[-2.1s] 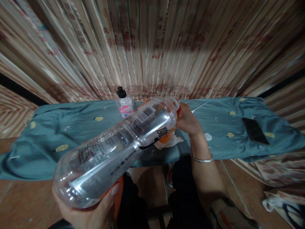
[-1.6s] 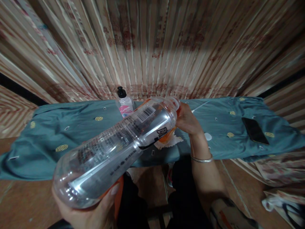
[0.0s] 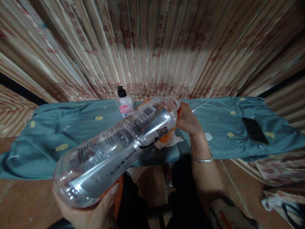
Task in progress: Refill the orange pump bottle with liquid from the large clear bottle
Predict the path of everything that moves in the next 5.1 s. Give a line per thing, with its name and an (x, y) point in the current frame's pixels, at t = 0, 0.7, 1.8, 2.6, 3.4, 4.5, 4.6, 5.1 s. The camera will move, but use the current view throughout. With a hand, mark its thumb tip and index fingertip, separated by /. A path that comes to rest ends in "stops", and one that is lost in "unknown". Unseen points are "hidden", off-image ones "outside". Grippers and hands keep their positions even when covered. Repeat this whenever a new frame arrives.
large clear plastic bottle: hidden (127, 143) (126, 131) (131, 127) (126, 135) (121, 139) (122, 139) (122, 142)
right hand: (158, 115)/(160, 107) (159, 116)/(160, 108) (157, 116)/(159, 108) (162, 110)/(165, 107) (160, 112)/(162, 108) (157, 115)/(162, 97) (157, 117)/(166, 91) (161, 120)/(160, 103)

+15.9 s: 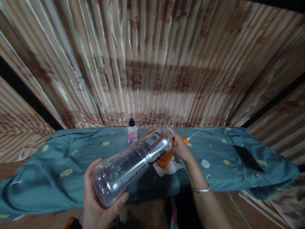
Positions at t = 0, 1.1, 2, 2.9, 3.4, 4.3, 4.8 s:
right hand: (161, 141)/(161, 134) (162, 142)/(160, 133) (163, 143)/(161, 133) (164, 142)/(161, 134) (163, 142)/(161, 134) (163, 143)/(164, 127) (164, 143)/(161, 133)

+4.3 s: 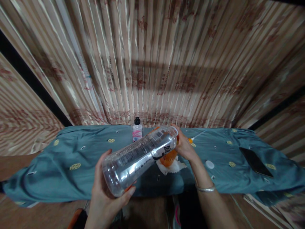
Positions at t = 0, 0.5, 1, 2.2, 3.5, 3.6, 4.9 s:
right hand: (167, 142)/(169, 126) (169, 142)/(166, 132) stops

